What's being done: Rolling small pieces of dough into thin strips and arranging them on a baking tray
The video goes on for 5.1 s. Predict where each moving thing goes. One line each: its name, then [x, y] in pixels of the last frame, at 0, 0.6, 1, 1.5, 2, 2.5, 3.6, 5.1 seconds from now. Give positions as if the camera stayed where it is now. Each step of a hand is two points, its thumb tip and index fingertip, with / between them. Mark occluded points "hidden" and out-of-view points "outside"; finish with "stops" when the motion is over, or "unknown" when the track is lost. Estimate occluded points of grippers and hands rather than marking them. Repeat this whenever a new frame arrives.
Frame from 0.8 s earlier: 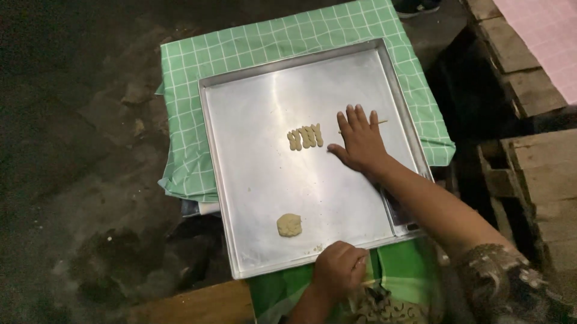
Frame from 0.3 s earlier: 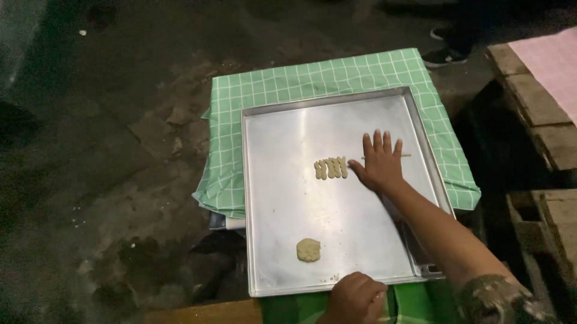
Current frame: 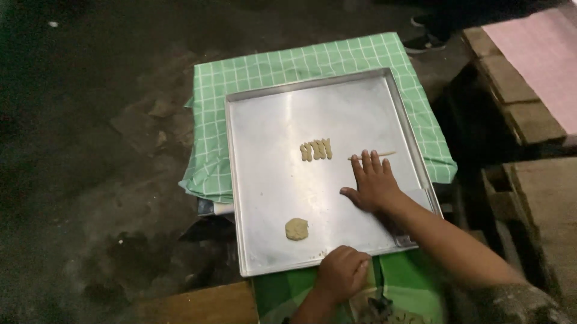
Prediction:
thin dough strip: [372, 156] [372, 139] [370, 150] [375, 164] [365, 137] [375, 144] [369, 152] [386, 168]
left hand: [366, 262]/[368, 260] [364, 270]/[368, 268] [365, 266]/[369, 267] [366, 265]/[369, 262] [366, 270]/[367, 275] [367, 269]/[369, 268] stops
right hand: [342, 188]/[356, 156] [337, 135]/[352, 111] [335, 162]/[348, 133] [372, 179]/[382, 150] [337, 127]/[351, 103] [352, 149]/[369, 122] [338, 158]/[349, 129] [362, 158]/[371, 131]

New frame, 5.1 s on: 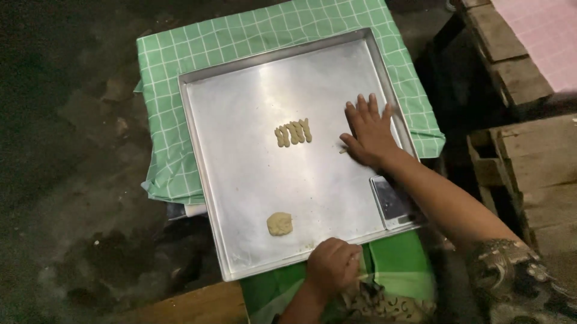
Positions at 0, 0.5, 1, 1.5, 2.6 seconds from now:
thin dough strip: [368, 142] [360, 145] [356, 140] [360, 137] [360, 119]
right hand: [341, 133]/[350, 102] [322, 149]/[336, 114] [318, 137]/[326, 99] [325, 144]/[341, 110] [342, 79]/[346, 58]

